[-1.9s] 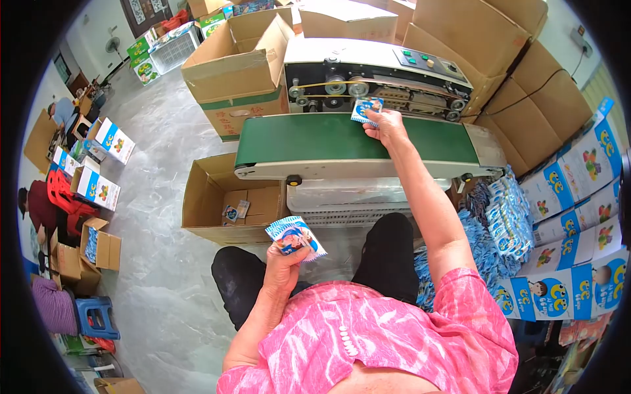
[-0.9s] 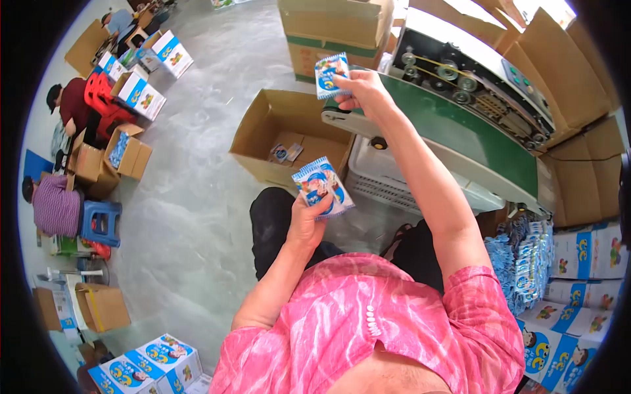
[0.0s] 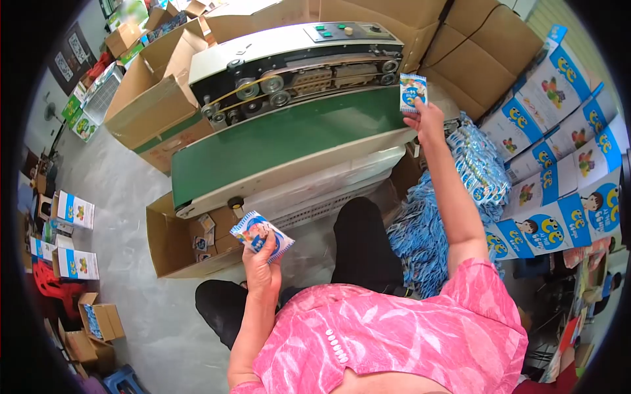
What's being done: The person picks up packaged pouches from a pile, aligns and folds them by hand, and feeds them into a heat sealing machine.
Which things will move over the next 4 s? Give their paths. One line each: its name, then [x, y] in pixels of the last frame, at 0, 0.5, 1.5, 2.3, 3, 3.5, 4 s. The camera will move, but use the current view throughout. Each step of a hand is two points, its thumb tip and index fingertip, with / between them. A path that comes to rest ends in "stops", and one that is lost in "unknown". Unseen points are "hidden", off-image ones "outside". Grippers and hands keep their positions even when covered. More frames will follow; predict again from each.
blue and white snack pouch: [413, 94] [378, 87] [289, 99] [250, 263] [280, 279] [284, 278] [152, 260]
small stack of blue and white snack pouches: [262, 236] [260, 247] [230, 270] [256, 289] [287, 304] [288, 307] [165, 262]
left hand: [270, 235]/[261, 227] [270, 246]/[259, 238] [238, 268]/[228, 259] [265, 289]/[255, 276] [292, 299]/[284, 286] [296, 303]/[287, 292] [162, 253]/[156, 249]
right hand: [416, 98]/[412, 99] [379, 87]/[377, 88] [282, 105]/[281, 109] [257, 255]/[256, 249] [283, 286]/[279, 273] [283, 272]/[277, 270] [293, 239]/[277, 238]

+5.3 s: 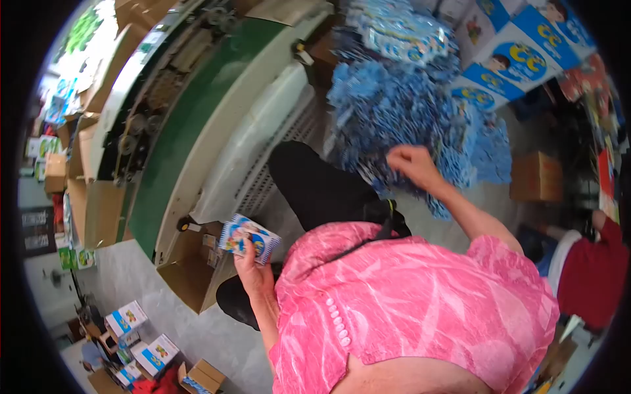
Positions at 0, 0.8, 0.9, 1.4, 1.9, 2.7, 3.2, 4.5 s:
small stack of blue and white snack pouches: [249, 239] [283, 230] [286, 229] [301, 225] [292, 217] [237, 254] [201, 226] [206, 232]
dark blue plastic stool: hidden hidden [304, 246] [285, 226] [288, 231] hidden hidden hidden
left hand: [245, 241]/[242, 229] [317, 255]/[327, 251] [321, 249]/[330, 244] [303, 224]/[307, 230] [297, 223]/[296, 225] [240, 256]/[237, 256] [206, 223]/[203, 213] [208, 233]/[211, 227]
right hand: [391, 162]/[389, 162] [409, 237]/[404, 235] [408, 240]/[403, 239] [393, 233]/[390, 235] [375, 222]/[371, 224] [334, 182]/[346, 172] [227, 231]/[229, 229] [252, 179]/[249, 173]

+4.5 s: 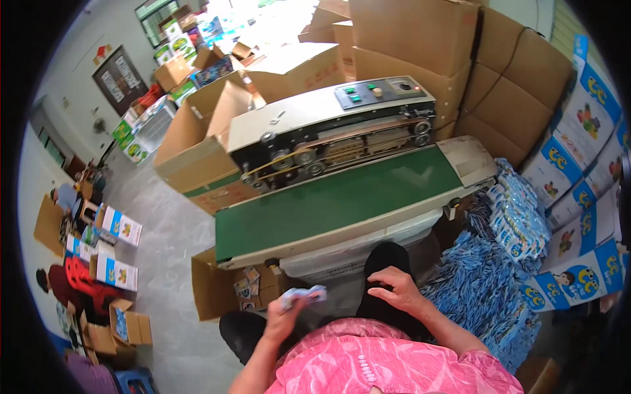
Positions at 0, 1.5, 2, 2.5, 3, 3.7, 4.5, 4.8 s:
blue and white snack pouch: hidden hidden [322, 275] [337, 286] [423, 188] [317, 288] [281, 311] [305, 296]
small stack of blue and white snack pouches: [303, 296] [290, 309] [285, 294] [300, 287] [310, 295] [310, 309] [258, 314] [267, 305]
left hand: [304, 299]/[310, 296] [293, 312]/[295, 307] [297, 295]/[299, 284] [317, 293]/[315, 285] [317, 290]/[320, 284] [316, 312]/[317, 296] [265, 316]/[268, 309] [275, 306]/[280, 299]
right hand: [371, 291]/[370, 284] [351, 295]/[351, 283] [331, 284]/[325, 286] [343, 300]/[340, 299] [429, 200]/[424, 202] [326, 301]/[322, 299] [290, 318]/[289, 317] [311, 309]/[308, 307]

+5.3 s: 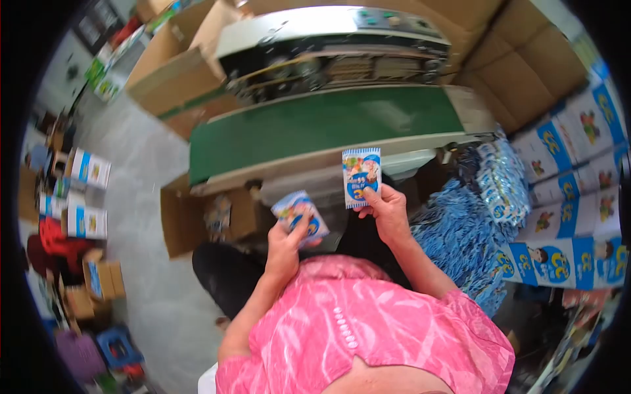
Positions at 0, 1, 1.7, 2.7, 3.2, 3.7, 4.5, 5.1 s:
blue and white snack pouch: [362, 177] [397, 85] [301, 93] [258, 203] [298, 217] [294, 227] hidden hidden
small stack of blue and white snack pouches: [300, 218] [298, 222] [284, 228] [266, 235] [307, 245] [302, 253] [252, 215] [448, 92]
left hand: [306, 215]/[310, 211] [303, 220]/[306, 216] [290, 229]/[294, 223] [274, 236]/[274, 221] [309, 247]/[309, 235] [300, 253]/[302, 241] [250, 217]/[259, 207] [321, 214]/[323, 201]
right hand: [371, 183]/[364, 183] [400, 86]/[397, 89] [299, 99]/[301, 100] [284, 220]/[283, 220] [304, 211]/[306, 203] [293, 229]/[292, 219] [277, 226]/[274, 216] [450, 93]/[447, 96]

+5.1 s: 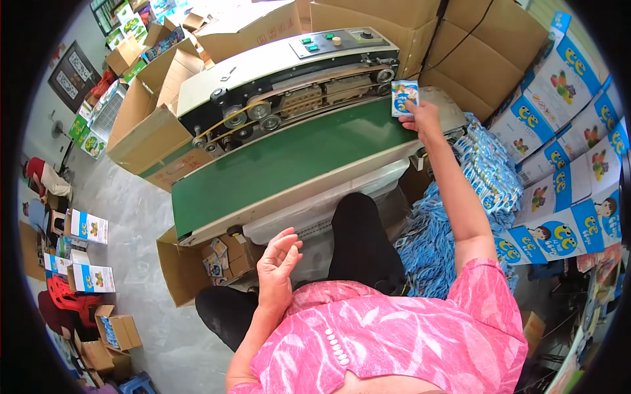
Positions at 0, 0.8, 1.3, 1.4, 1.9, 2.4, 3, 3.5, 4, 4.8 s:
small stack of blue and white snack pouches: [404, 98] [322, 114] [260, 137] [244, 144] [201, 172] [218, 269] [249, 282] [253, 280] [259, 288] [256, 290]
left hand: [294, 249]/[294, 237] [287, 262]/[288, 251] [273, 269]/[276, 259] [268, 272]/[271, 261] [230, 272]/[230, 259] [205, 266]/[212, 258] [243, 283]/[243, 277] [248, 287]/[243, 276] [249, 286]/[247, 282] [255, 293]/[250, 289]
right hand: [406, 99]/[404, 102] [322, 115]/[324, 117] [259, 139]/[263, 140] [244, 147]/[248, 146] [203, 178]/[207, 178] [227, 258]/[228, 248] [253, 280]/[252, 269] [258, 281]/[259, 271] [263, 281]/[266, 272] [260, 290]/[262, 280]

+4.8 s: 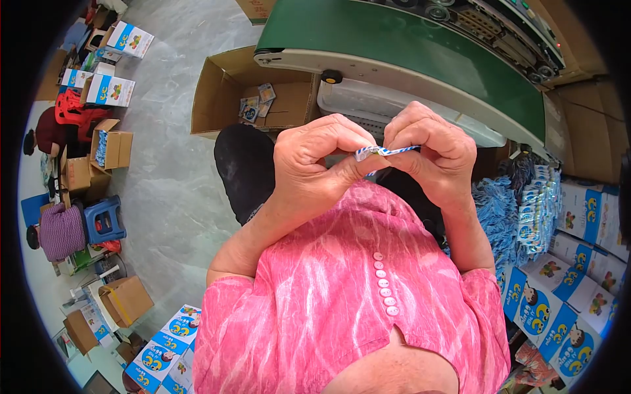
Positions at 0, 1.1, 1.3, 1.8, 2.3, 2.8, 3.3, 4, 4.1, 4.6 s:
small stack of blue and white snack pouches: [381, 156] [382, 157] [383, 163] [388, 165] [386, 155] [385, 172] [390, 148] [289, 126] [249, 101] hidden
left hand: [378, 160]/[375, 151] [378, 159]/[375, 151] [378, 160]/[372, 155] [376, 159]/[367, 159] [376, 163]/[373, 155] [372, 172]/[361, 169] [388, 159]/[381, 148] [268, 106]/[286, 109] [224, 92]/[238, 91] [334, 126]/[331, 112]
right hand: [384, 159]/[395, 148] [380, 156]/[387, 137] [382, 157]/[389, 144] [393, 153]/[406, 149] [386, 153]/[394, 143] [386, 162]/[393, 155] [398, 139]/[402, 137] [390, 126]/[383, 131] [424, 127]/[415, 132] [510, 207]/[513, 199]

